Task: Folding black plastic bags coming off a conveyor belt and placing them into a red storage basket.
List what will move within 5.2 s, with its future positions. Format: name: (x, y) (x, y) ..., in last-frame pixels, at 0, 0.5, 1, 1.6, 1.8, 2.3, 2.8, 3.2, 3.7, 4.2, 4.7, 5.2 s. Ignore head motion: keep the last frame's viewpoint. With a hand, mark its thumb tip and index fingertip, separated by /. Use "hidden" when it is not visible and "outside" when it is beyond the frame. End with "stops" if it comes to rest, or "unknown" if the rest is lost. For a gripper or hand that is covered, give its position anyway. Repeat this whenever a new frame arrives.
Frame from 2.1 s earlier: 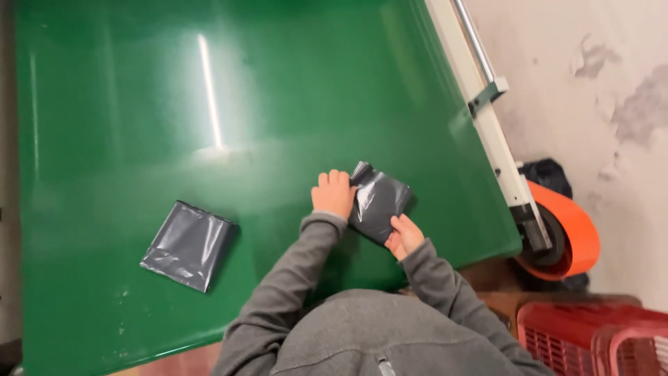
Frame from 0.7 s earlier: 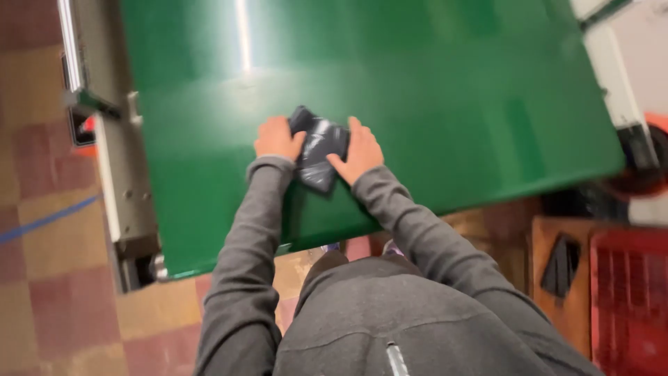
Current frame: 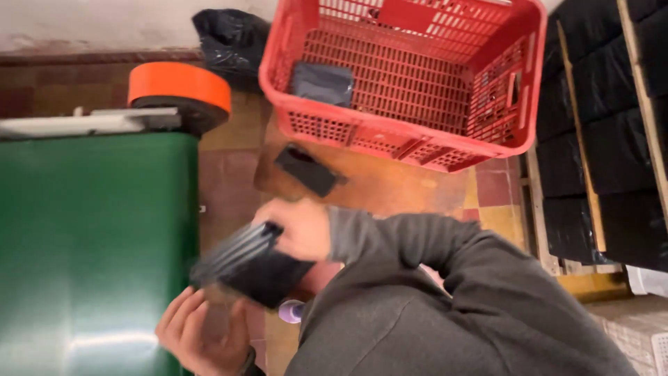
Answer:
black plastic bag: (254, 265) (345, 48) (340, 66) hidden hidden hidden hidden hidden hidden hidden hidden hidden
black plastic bag: (248, 261) (345, 51) (340, 67) hidden hidden hidden hidden hidden hidden hidden hidden hidden
right hand: (274, 241)/(258, 223) (364, 32)/(375, 20) (337, 45)/(340, 36) (198, 178)/(179, 168) outside outside outside outside outside outside outside outside

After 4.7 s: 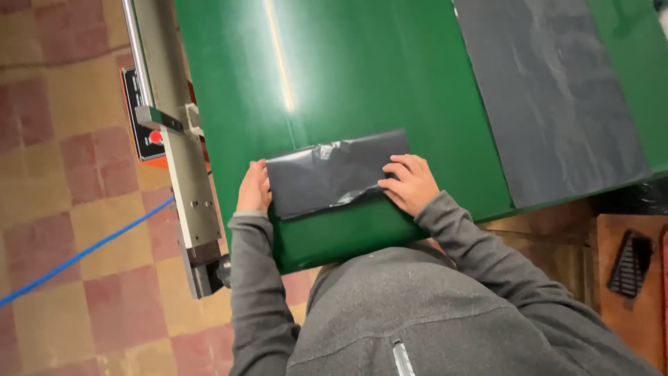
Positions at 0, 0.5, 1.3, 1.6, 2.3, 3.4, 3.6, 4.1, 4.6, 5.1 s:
black plastic bag: (336, 173) (336, 171) (371, 175) stops
black plastic bag: (553, 94) (553, 94) (553, 94) (553, 94) (551, 71) (502, 73) (514, 94) (519, 88) (527, 119) (568, 117)
left hand: (252, 163)/(269, 155) (325, 191)/(294, 156) (343, 168)/(332, 173) (355, 171)/(342, 172) (528, 189)/(530, 179) (497, 42)/(482, 48) (432, 58)/(455, 66) (484, 129)/(482, 111) (529, 94)/(515, 117) (565, 118)/(559, 109)
right hand: (386, 185)/(382, 179) (345, 170)/(356, 130) (391, 192)/(386, 187) (436, 212)/(432, 196) (610, 194)/(603, 175) (527, 13)/outside (580, 45)/(585, 35) (558, 119)/(559, 93) (541, 151)/(532, 144) (563, 133)/(562, 127)

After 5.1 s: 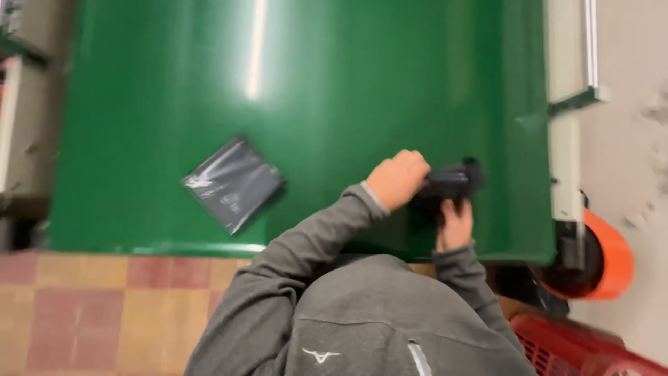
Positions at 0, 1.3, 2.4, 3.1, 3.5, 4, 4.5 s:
black plastic bag: (235, 184) (283, 217) (580, 360) hidden hidden hidden hidden
black plastic bag: (447, 186) (294, 229) outside hidden hidden hidden hidden
black plastic bag: hidden hidden hidden outside outside outside (203, 140)
left hand: (426, 184)/(423, 175) (273, 211)/(284, 195) (369, 288)/(376, 276) (362, 307)/(365, 295) (255, 275)/(253, 258) (223, 264)/(214, 232) (153, 257)/(156, 247)
right hand: (442, 200)/(444, 193) (286, 225)/(306, 181) outside/(599, 373) (639, 369)/(667, 361) (317, 271)/(325, 247) (271, 251)/(274, 211) (258, 264)/(256, 244)

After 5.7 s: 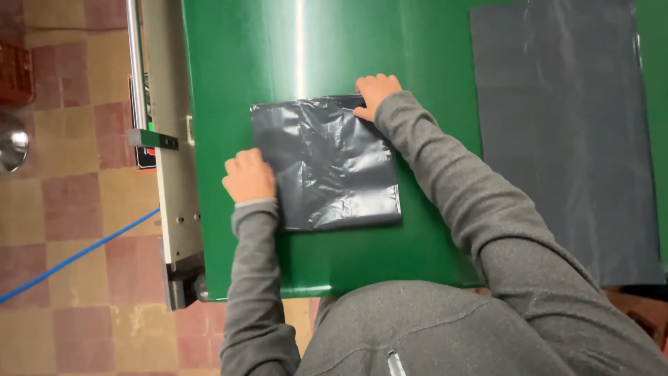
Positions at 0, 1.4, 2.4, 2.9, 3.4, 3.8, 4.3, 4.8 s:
black plastic bag: (326, 163) (361, 204) (355, 205) stops
black plastic bag: (564, 141) (564, 141) (569, 143) (524, 143) (508, 136) (515, 163) (527, 168) (537, 192)
left hand: (267, 158)/(261, 158) (322, 175)/(333, 190) (521, 270)/(532, 260) (492, 111)/(487, 102) (498, 90)/(487, 71) (424, 135)/(466, 130) (469, 213)/(469, 207) (530, 143)/(525, 171)
right hand: (357, 112)/(361, 95) (375, 227)/(370, 222) (570, 283)/(580, 253) (641, 113)/(643, 100) (574, 79)/(586, 59) (615, 183)/(619, 176) (531, 235)/(532, 200) (566, 222)/(559, 217)

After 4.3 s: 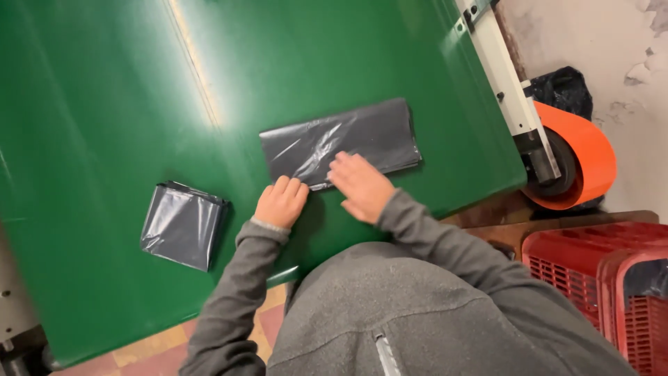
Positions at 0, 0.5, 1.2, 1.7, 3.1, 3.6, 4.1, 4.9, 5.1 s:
black plastic bag: (184, 226) (184, 226) (184, 226) (184, 226) (184, 226) (200, 233) (205, 233) outside (612, 263)
black plastic bag: (340, 143) (375, 160) (309, 170) (304, 167) (368, 147) (198, 212) (203, 227) outside (626, 268)
left hand: (301, 200)/(300, 194) (335, 120)/(347, 145) (261, 161)/(251, 150) (244, 197)/(243, 186) (329, 145)/(318, 138) (161, 216)/(138, 212) (185, 218)/(165, 203) (393, 293)/(392, 274) (373, 289)/(370, 270)
right hand: (345, 206)/(330, 174) (404, 180)/(398, 178) (290, 152)/(279, 131) (357, 135)/(350, 133) (386, 153)/(390, 157) (211, 226)/(210, 205) (200, 239)/(194, 191) outside (646, 293)/(665, 287)

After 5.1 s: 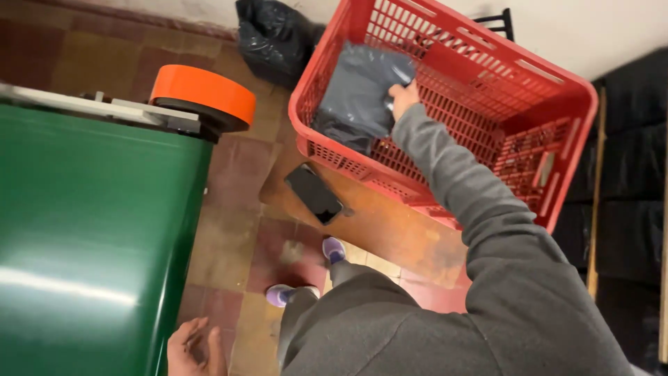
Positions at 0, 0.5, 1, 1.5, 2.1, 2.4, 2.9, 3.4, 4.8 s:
left hand: (211, 330)/(186, 325) (219, 339)/(196, 332) outside outside outside outside outside outside (154, 368)/(108, 356)
right hand: (391, 87)/(397, 69) (377, 120)/(385, 114) outside outside outside outside outside outside (171, 314)/(119, 307)

